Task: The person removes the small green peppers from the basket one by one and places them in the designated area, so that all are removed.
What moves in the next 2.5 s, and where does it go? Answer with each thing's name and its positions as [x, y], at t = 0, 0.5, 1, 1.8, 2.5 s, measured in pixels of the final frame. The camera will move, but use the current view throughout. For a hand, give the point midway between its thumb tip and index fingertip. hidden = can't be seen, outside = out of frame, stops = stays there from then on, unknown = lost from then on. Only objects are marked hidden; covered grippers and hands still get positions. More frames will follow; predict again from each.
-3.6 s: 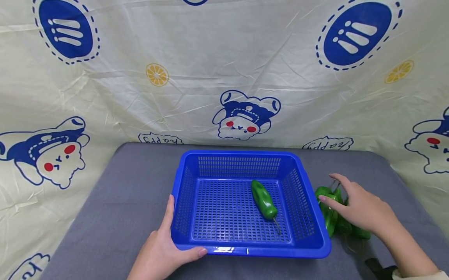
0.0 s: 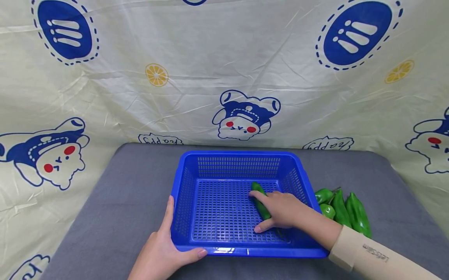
small green pepper: [262, 201] [264, 196] [283, 192] [342, 197] [342, 204]
right hand: [258, 208] [260, 203] [277, 197] [333, 194] [333, 202]

